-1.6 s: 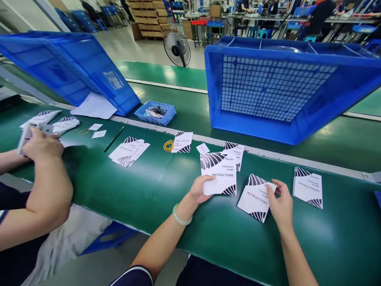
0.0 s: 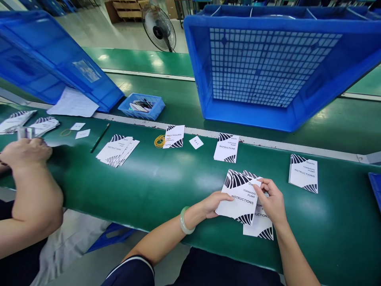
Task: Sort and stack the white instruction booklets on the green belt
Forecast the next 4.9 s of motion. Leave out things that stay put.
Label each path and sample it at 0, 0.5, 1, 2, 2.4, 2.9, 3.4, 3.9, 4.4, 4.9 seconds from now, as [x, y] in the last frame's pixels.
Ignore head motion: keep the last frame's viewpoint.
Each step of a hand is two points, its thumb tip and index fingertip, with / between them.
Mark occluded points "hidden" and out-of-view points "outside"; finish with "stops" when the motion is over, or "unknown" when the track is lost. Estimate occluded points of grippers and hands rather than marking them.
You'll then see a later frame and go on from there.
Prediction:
stack of white instruction booklets: [238, 198] [216, 171] [221, 177] [223, 177] [215, 170] stops
white instruction booklet: hidden [271, 207] [254, 206] [251, 212] hidden hidden hidden hidden hidden hidden
white instruction booklet: hidden hidden hidden [265, 197] [250, 215] [247, 219] [243, 219] [243, 219] [233, 215] [234, 212]
left hand: [234, 200]/[242, 197] [212, 173]/[222, 165] [215, 174]/[227, 169] [219, 179]/[227, 172] [211, 172]/[218, 162] stops
right hand: [255, 186]/[257, 184] [285, 193]/[288, 188] [252, 191]/[262, 176] [284, 186]/[284, 183] [258, 203]/[266, 188] [254, 202]/[263, 186] [254, 201]/[260, 192] [254, 200]/[255, 186] [253, 198]/[257, 197] [248, 188]/[260, 168]

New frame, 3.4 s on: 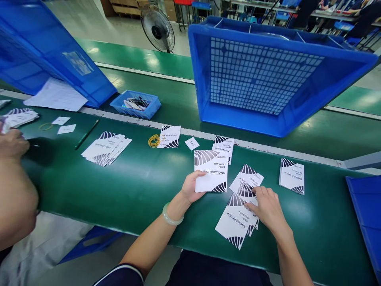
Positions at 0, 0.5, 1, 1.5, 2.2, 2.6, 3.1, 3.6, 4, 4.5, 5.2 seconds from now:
stack of white instruction booklets: [211, 171] [211, 171] [211, 171] [211, 170] [211, 171] [212, 173] [212, 174] [211, 174] [226, 194] [211, 173] [234, 201]
white instruction booklet: [236, 220] [236, 219] [227, 216] [228, 213] [223, 215] [221, 217] [222, 215] [235, 202] hidden hidden hidden
left hand: [206, 173]/[213, 163] [206, 172]/[214, 164] [206, 172]/[214, 164] [205, 172]/[214, 164] [206, 173]/[215, 165] [205, 173]/[216, 168] [204, 172]/[218, 166] [204, 173]/[218, 168] [221, 189]/[232, 191] [203, 169]/[221, 164] [229, 199]/[238, 199]
right hand: [247, 202]/[253, 193] [247, 201]/[248, 187] [246, 199]/[250, 198] [242, 189]/[254, 171] [233, 206]/[237, 200] [223, 209]/[231, 189] [232, 203]/[239, 198] [250, 189]/[253, 186] [243, 183]/[244, 181] [261, 186]/[262, 182] [251, 191]/[250, 193]

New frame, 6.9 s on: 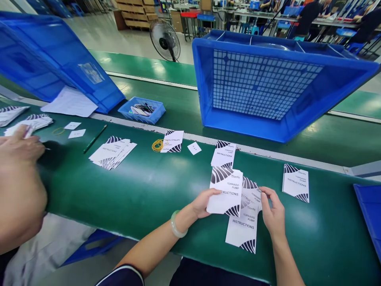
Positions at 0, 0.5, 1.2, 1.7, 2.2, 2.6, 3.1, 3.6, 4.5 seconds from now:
stack of white instruction booklets: [225, 191] [234, 206] [230, 199] [222, 188] [233, 204] [222, 189] [232, 202] [234, 205] [234, 210]
white instruction booklet: hidden hidden hidden [250, 206] [253, 220] hidden hidden hidden hidden
white instruction booklet: hidden hidden hidden hidden hidden [246, 204] [253, 213] hidden hidden
left hand: [222, 192]/[232, 189] [229, 205]/[238, 205] [226, 199]/[234, 197] [216, 180]/[230, 181] [230, 199]/[239, 203] [218, 181]/[232, 183] [231, 203]/[237, 201] [232, 205]/[237, 203] [234, 209]/[239, 208]
right hand: [262, 196]/[259, 191] [254, 200]/[252, 201] [258, 197]/[256, 190] [268, 196]/[267, 193] [254, 198]/[254, 190] [264, 196]/[262, 190] [259, 197]/[257, 189] [256, 199]/[252, 197] [255, 200]/[254, 205]

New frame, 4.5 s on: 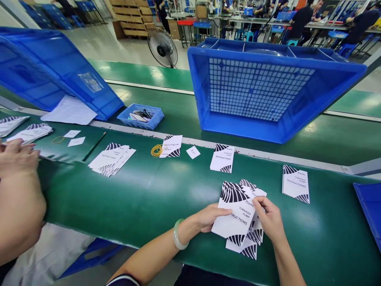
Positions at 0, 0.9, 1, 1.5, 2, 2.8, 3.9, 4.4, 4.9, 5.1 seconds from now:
stack of white instruction booklets: [234, 213] [226, 200] [230, 207] [218, 189] [232, 211] [236, 208] [247, 220] [216, 259] [220, 272] [224, 256]
white instruction booklet: hidden hidden hidden [250, 210] [254, 220] hidden hidden hidden hidden hidden
left hand: [234, 213]/[239, 211] [224, 199]/[231, 199] [229, 206]/[235, 207] [216, 188]/[223, 186] [234, 209]/[240, 209] [230, 200]/[236, 210] [214, 219]/[217, 207] unknown
right hand: [254, 202]/[253, 207] [257, 199]/[255, 194] [252, 202]/[251, 200] [267, 198]/[265, 197] [252, 201]/[252, 199] [256, 202]/[255, 202] [254, 188]/[254, 180] [221, 223]/[225, 222] [222, 230]/[227, 231] [239, 224]/[238, 225]

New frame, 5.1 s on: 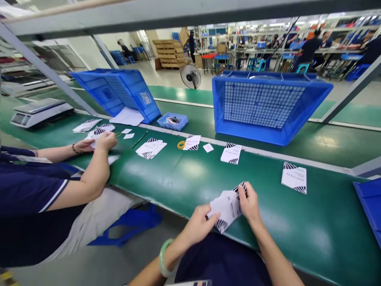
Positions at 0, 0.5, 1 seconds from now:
stack of white instruction booklets: [227, 208] [230, 199] [226, 200]
left hand: [220, 215]/[224, 212] [223, 204]/[220, 202] [216, 197]/[215, 202]
right hand: [239, 188]/[238, 193] [247, 192]/[243, 193] [243, 193]/[240, 193]

